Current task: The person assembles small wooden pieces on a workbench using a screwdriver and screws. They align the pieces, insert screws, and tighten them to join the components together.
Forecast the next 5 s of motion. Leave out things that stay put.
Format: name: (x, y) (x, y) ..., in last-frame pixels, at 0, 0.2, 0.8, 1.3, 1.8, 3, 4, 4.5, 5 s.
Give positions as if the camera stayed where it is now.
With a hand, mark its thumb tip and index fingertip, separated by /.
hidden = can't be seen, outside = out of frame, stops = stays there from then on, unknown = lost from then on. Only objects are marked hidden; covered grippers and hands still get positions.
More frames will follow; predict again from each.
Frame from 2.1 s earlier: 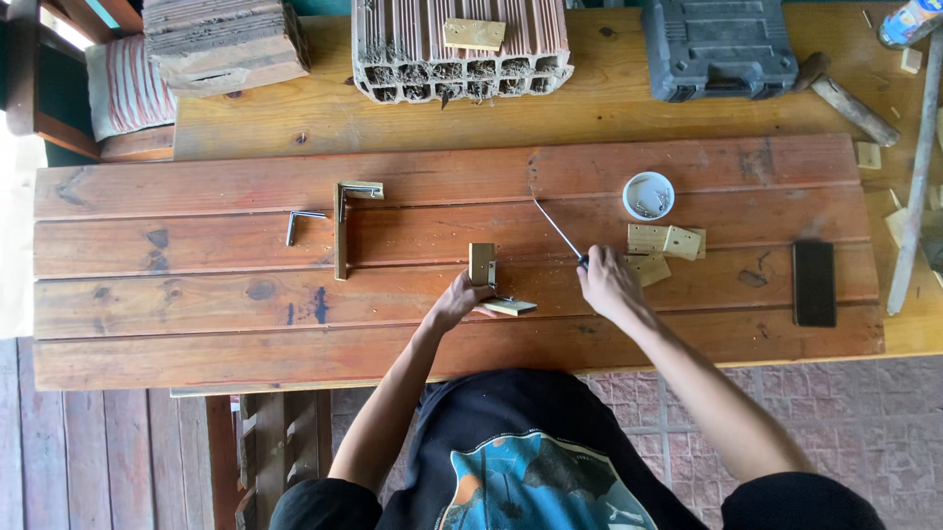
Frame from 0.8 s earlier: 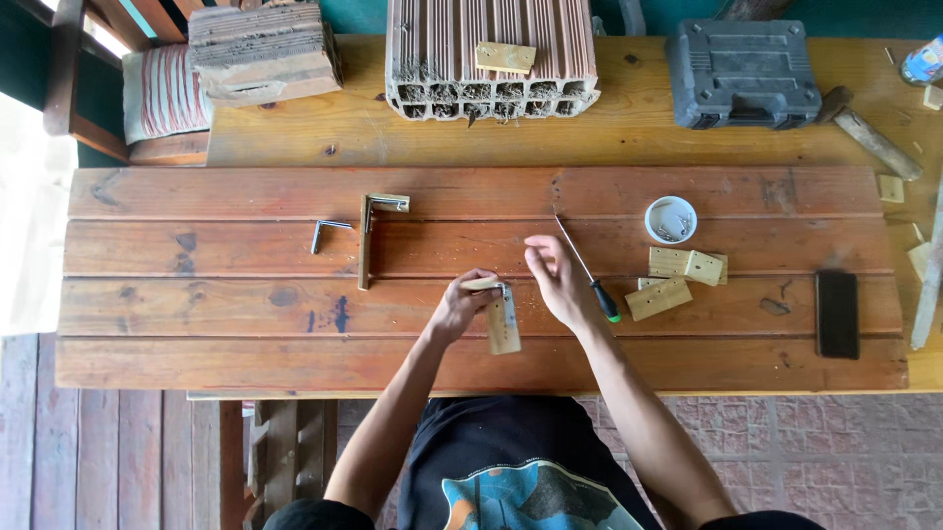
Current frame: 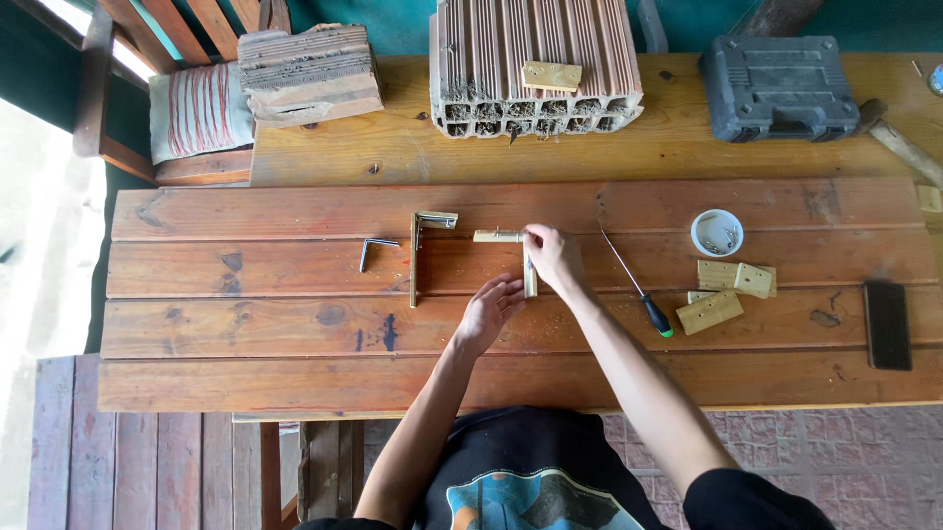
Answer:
L-shaped assembly of two wooden pieces and a bracket: (519, 247) (516, 231) (504, 229) stops
rectangular wooden piece with holes: (709, 312) (709, 312) (709, 312) (709, 312) (709, 312) (682, 309) (551, 329) (566, 334) (566, 334)
left hand: (503, 285)/(510, 274) (498, 286)/(506, 278) (517, 283)/(513, 261) (517, 275)/(511, 257) (528, 291)/(530, 307) (632, 315)/(633, 329) (504, 321)/(507, 328) (363, 315)/(367, 309) (356, 274)/(351, 281)
right hand: (529, 240)/(524, 231) (520, 219)/(517, 213) (506, 218)/(507, 214) (505, 215)/(511, 207) (544, 268)/(547, 266) (713, 326)/(703, 295) (553, 344)/(549, 313) (413, 286)/(415, 275) (383, 255)/(388, 257)

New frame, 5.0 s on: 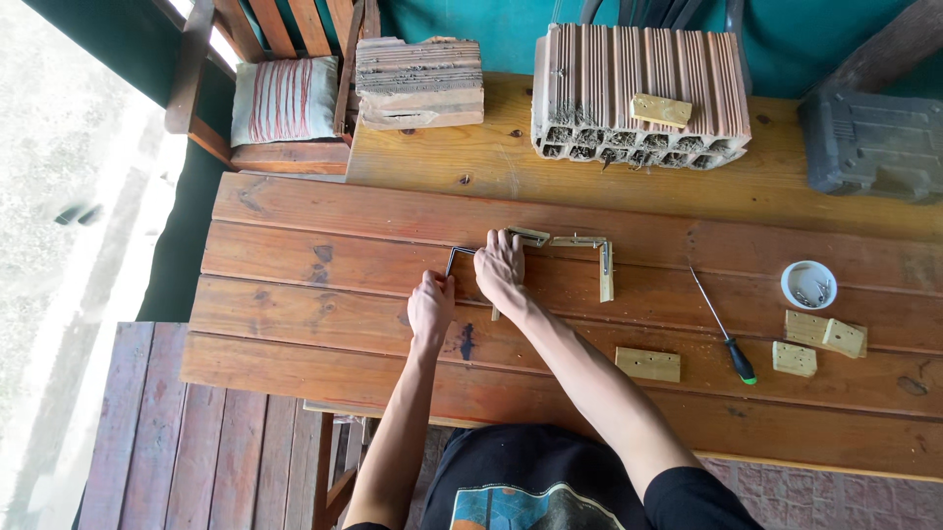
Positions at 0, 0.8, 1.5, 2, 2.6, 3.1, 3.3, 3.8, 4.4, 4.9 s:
metal corner bracket: (455, 253) (535, 290) (669, 351) (672, 353) stops
left hand: (449, 277)/(441, 283) (515, 295)/(517, 298) (651, 356)/(653, 342) (653, 359)/(655, 345) (655, 362)/(658, 350) (656, 361)/(658, 350) (654, 361)/(658, 348) (666, 350)/(661, 340) (734, 315)/(739, 311) (773, 302)/(770, 298)
right hand: (484, 263)/(487, 264) (548, 294)/(552, 275) (682, 360)/(681, 347) (685, 362)/(685, 349) (685, 362)/(686, 349) (685, 363)/(687, 350) (685, 363)/(686, 351) (687, 368)/(691, 347) (800, 323)/(799, 317) (800, 297)/(802, 294)

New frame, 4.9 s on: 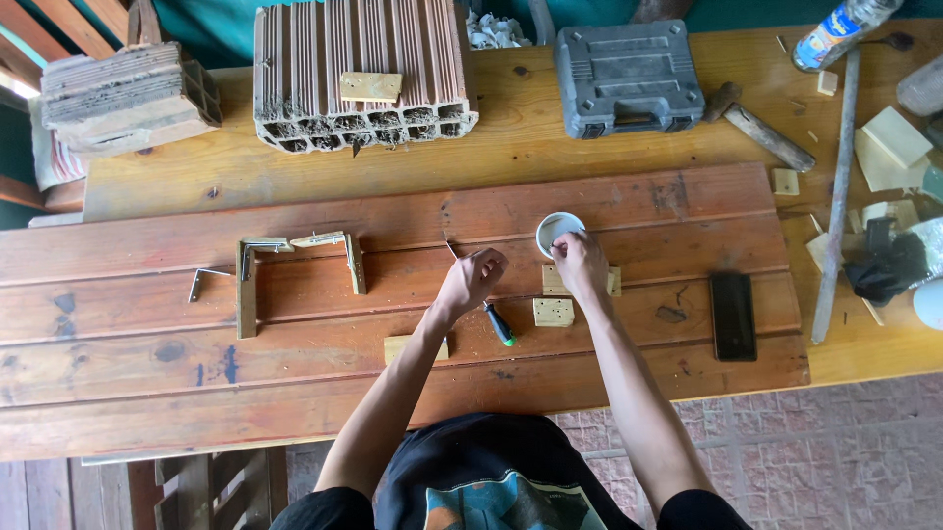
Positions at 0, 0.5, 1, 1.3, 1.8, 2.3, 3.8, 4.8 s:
screwdriver with black and green handle: (483, 300) (483, 300) (483, 300) (483, 300) (479, 294) (482, 302) (432, 347) (423, 346)
small screw: hidden (516, 252) (448, 298) (404, 329) (425, 338) hidden hidden hidden
left hand: (503, 267)/(505, 262) (498, 268)/(501, 259) (445, 305)/(442, 298) (417, 327)/(412, 322) (427, 344)/(426, 338) (435, 339)/(432, 333) stops
right hand: (555, 251)/(557, 248) (520, 260)/(524, 254) (453, 311)/(449, 297) (451, 321)/(448, 314) (485, 328)/(501, 307) (511, 310)/(508, 297) (452, 350)/(441, 347) (430, 350)/(426, 334)

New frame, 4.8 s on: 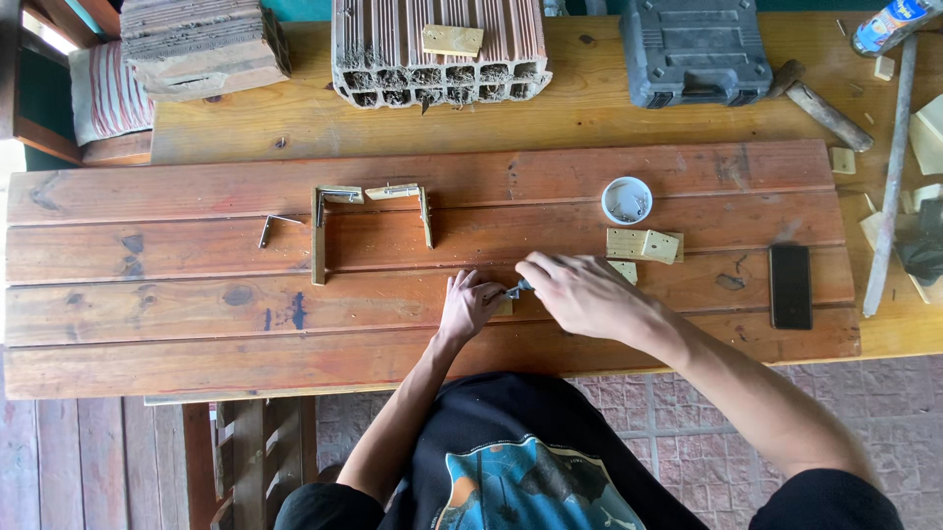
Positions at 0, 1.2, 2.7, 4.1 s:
right hand: (533, 287)/(525, 274) (526, 290)/(531, 280) (532, 303)/(514, 290) (534, 264)/(525, 247)

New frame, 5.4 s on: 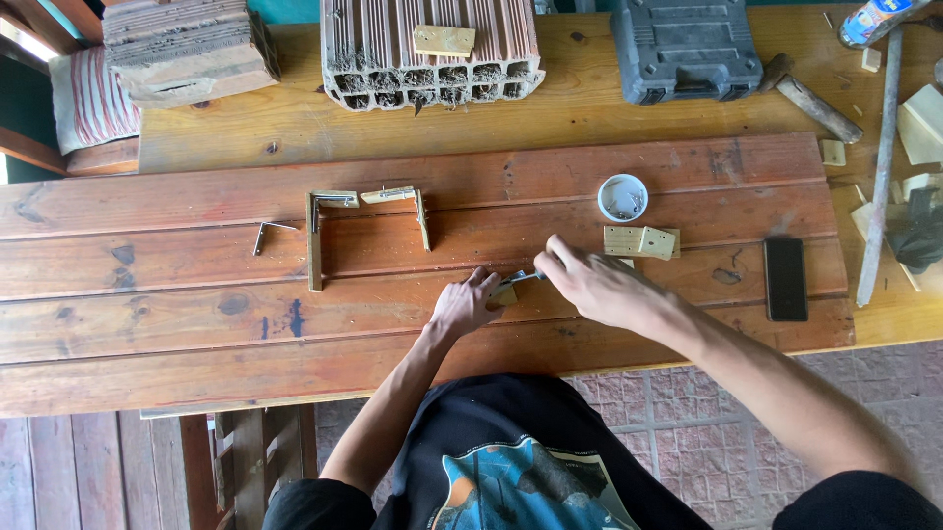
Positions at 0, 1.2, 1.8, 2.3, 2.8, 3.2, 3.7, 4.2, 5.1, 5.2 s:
screwdriver with black and green handle: (530, 275) (531, 278) (532, 275) (535, 272) (539, 267) (539, 272) (547, 252) (552, 248) (533, 256) (532, 256)
left hand: (502, 312)/(499, 283) (504, 311)/(498, 283) (501, 309)/(498, 280) (501, 310)/(498, 281) (501, 311)/(494, 282) (504, 313)/(494, 282) (506, 307)/(496, 275) (501, 293)/(501, 272) stops
right hand: (574, 279)/(547, 265) (575, 283)/(545, 265) (577, 279)/(549, 262) (541, 279)/(545, 257) (543, 273)/(572, 258) (537, 272)/(561, 255) (568, 242)/(592, 242) (571, 273)/(578, 278) (538, 298)/(557, 280) (538, 297)/(557, 280)

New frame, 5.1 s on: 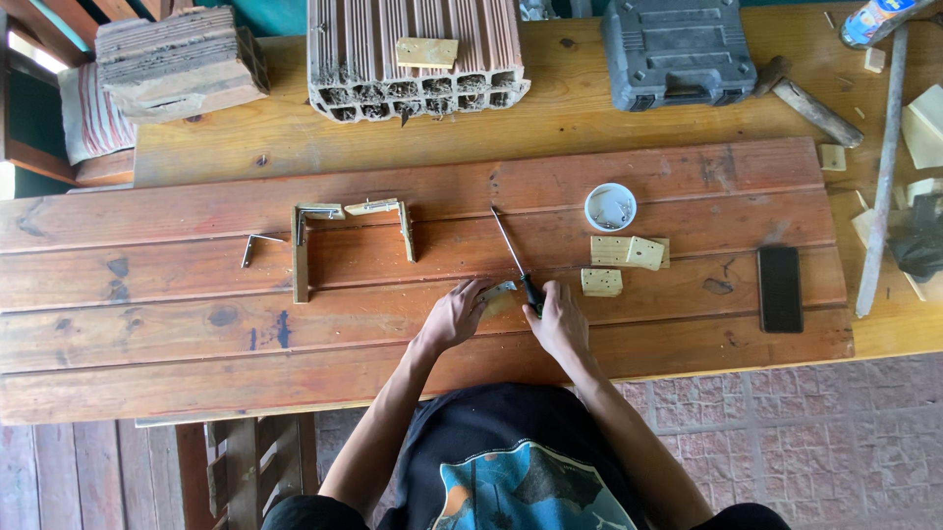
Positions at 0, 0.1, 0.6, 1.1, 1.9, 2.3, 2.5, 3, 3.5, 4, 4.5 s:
small screw: hidden hidden hidden hidden hidden hidden (576, 213) (518, 250) (478, 281) (482, 290) (482, 289)
left hand: (483, 304)/(492, 282) (484, 305)/(490, 282) (486, 301)/(491, 280) (487, 297)/(496, 276) (551, 230)/(562, 221) (549, 232)/(559, 224) (551, 229)/(559, 219) (517, 255)/(516, 247) (483, 282)/(482, 279) (482, 294)/(482, 288) (478, 294)/(479, 287)
right hand: (525, 308)/(545, 290) (526, 308)/(545, 291) (529, 311)/(544, 293) (539, 309)/(549, 293) (602, 220)/(597, 211) (596, 220)/(595, 215) (578, 219)/(579, 212) (519, 254)/(521, 247) (503, 267)/(508, 269) (537, 287)/(536, 286) (519, 293)/(533, 282)

